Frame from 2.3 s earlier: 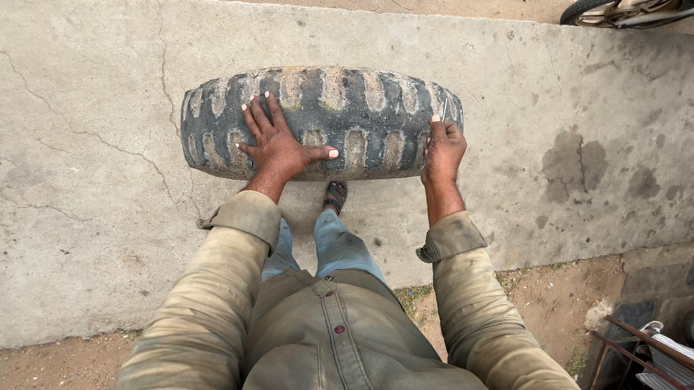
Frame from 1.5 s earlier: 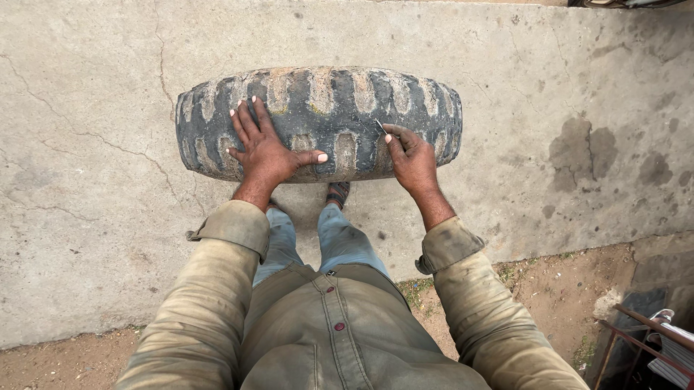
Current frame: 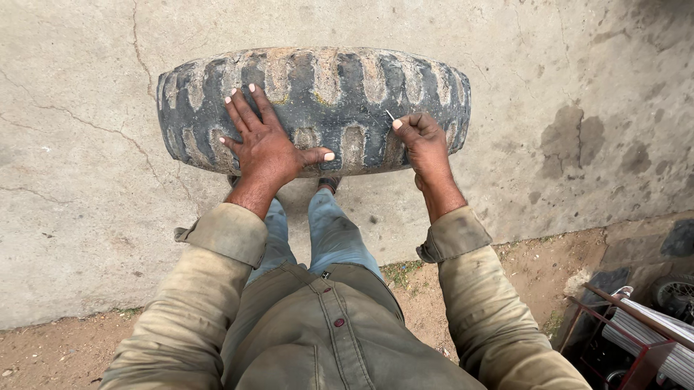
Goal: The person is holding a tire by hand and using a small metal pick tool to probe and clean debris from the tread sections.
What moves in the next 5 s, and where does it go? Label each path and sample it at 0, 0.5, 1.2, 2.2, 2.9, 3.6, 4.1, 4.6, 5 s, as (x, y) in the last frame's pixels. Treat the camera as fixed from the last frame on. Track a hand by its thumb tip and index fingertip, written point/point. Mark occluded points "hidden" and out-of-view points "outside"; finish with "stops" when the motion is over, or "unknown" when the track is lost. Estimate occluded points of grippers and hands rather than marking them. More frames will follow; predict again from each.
worn black tire: (314, 110) (317, 115) (312, 106) (313, 114) (312, 105) (284, 126) (273, 124) (265, 122) (272, 123)
small metal pick: (390, 116) (393, 115) (396, 114) (393, 127) (380, 110) (340, 141) (339, 136) (339, 130) (340, 128)
left hand: (328, 155)/(250, 89) (342, 157)/(263, 94) (367, 127)/(289, 78) (361, 145)/(288, 97) (343, 128)/(273, 80) (305, 162)/(234, 112) (301, 152)/(228, 104) (305, 144)/(232, 97) (306, 141)/(234, 92)
right hand: (394, 123)/(398, 122) (412, 118)/(412, 113) (406, 127)/(407, 124) (402, 128)/(402, 128) (389, 116)/(385, 111) (354, 144)/(347, 136) (351, 133)/(357, 135) (351, 143)/(344, 133) (347, 143)/(343, 133)

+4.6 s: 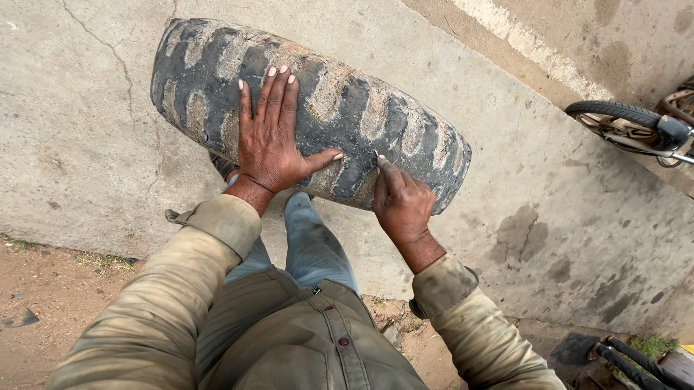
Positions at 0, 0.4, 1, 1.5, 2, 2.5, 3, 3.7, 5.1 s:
worn black tire: (311, 116) (317, 120) (332, 130) (358, 145) (385, 160) (396, 166) (395, 165) (397, 176) (431, 184)
small metal pick: (377, 155) (379, 154) (404, 161) (459, 192) (491, 215) (501, 219) (496, 218) (468, 210) (518, 233)
left hand: (340, 154)/(291, 78) (343, 151)/(295, 74) (286, 111)/(237, 67) (276, 147)/(216, 108) (336, 184)/(286, 123) (361, 199)/(315, 141) (359, 199)/(313, 139) (336, 201)/(290, 138) (363, 210)/(332, 146)
right hand: (382, 172)/(381, 160) (378, 171)/(380, 160) (403, 180)/(407, 168) (456, 205)/(460, 194) (487, 222)/(492, 214) (496, 226)/(501, 219) (488, 228)/(496, 222) (464, 222)/(467, 213) (514, 240)/(517, 235)

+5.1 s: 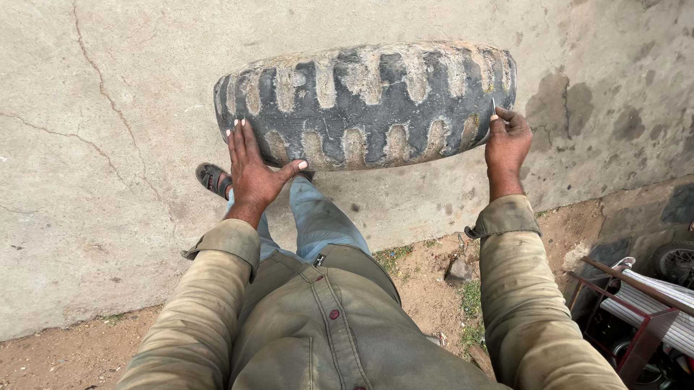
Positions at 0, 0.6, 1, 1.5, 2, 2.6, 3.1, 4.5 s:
worn black tire: (365, 106) (401, 111) (407, 105) (410, 84) (414, 37) (391, 55) (353, 54) (288, 67)
small metal pick: (494, 107) (533, 114) (555, 92) (546, 39) (540, 83) (378, 152) (376, 103) (311, 113)
left hand: (306, 166)/(243, 121) (374, 170)/(315, 118) (385, 163)/(330, 109) (390, 141)/(336, 84) (389, 34)/outside outside (357, 37)/outside (299, 59)/outside
right hand: (494, 117)/(496, 110) (532, 122)/(534, 116) (552, 101)/(552, 98) (545, 52)/(547, 41) (541, 91)/(542, 86) (385, 166)/(380, 156) (386, 119)/(383, 109) (321, 122)/(320, 115)

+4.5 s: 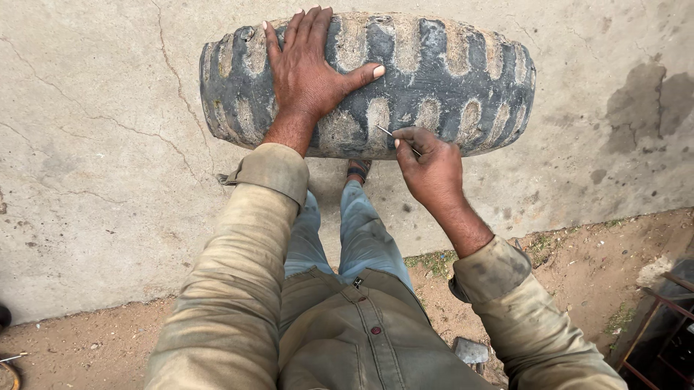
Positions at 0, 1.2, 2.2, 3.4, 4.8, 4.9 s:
worn black tire: (367, 86) (348, 78) (395, 87) (384, 86) (370, 83) (373, 85)
small metal pick: (388, 133) (390, 118) (438, 127) (439, 124) (408, 122) (410, 125)
left hand: (379, 78)/(325, 12) (394, 50)/outside (437, 58)/(380, 12) (426, 58)/(371, 14) (397, 58)/(337, 15) (401, 58)/(343, 16)
right hand: (399, 142)/(397, 135) (400, 124)/(395, 116) (433, 140)/(439, 130) (447, 138)/(446, 130) (408, 137)/(411, 125) (409, 138)/(414, 127)

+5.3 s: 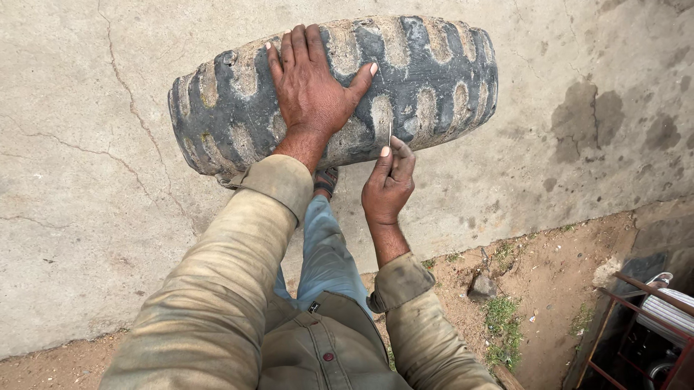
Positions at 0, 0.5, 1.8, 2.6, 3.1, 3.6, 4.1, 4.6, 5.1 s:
worn black tire: (333, 95) (331, 102) (305, 130) (253, 148) (210, 166) (190, 167) (175, 170) (160, 182) (143, 178)
small metal pick: (389, 135) (378, 127) (432, 148) (344, 168) (297, 182) (335, 173) (319, 183) (295, 196) (196, 210)
left hand: (366, 69)/(308, 27) (364, 78)/(306, 35) (252, 122)/(198, 81) (114, 176)/(88, 175) (162, 179)/(107, 165) (104, 190)/(61, 179) (51, 202)/(22, 200) (88, 208)/(37, 212) (81, 189)/(24, 193)
right hand: (387, 150)/(392, 140) (377, 132)/(381, 132) (437, 160)/(439, 152) (350, 179)/(350, 171) (308, 194)/(305, 181) (345, 185)/(343, 173) (329, 194)/(326, 183) (306, 204)/(304, 194) (212, 216)/(206, 206)

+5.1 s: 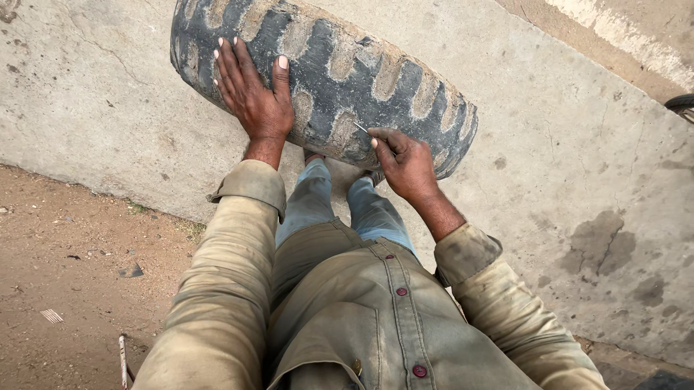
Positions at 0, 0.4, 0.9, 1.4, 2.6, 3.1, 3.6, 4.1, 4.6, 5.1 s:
worn black tire: (322, 82) (320, 76) (316, 79) (312, 79) (303, 73) (298, 69) (291, 77) (288, 83) stops
small metal pick: (363, 130) (365, 119) (367, 117) (367, 117) (357, 103) (347, 97) (347, 100) (321, 103) (308, 98) (309, 92)
left hand: (280, 63)/(235, 40) (284, 56)/(241, 33) (285, 60)/(241, 38) (284, 53)/(240, 30) (284, 40)/(237, 18) (275, 34)/(229, 16) (273, 41)/(227, 21) (251, 40)/(206, 25) (243, 38)/(196, 24) (244, 30)/(200, 18)
right hand: (374, 142)/(370, 132) (376, 131)/(375, 126) (380, 121)/(374, 115) (381, 122)/(375, 115) (369, 111)/(366, 106) (367, 107)/(356, 96) (361, 100)/(354, 98) (348, 110)/(336, 102) (324, 104)/(310, 98) (333, 100)/(314, 91)

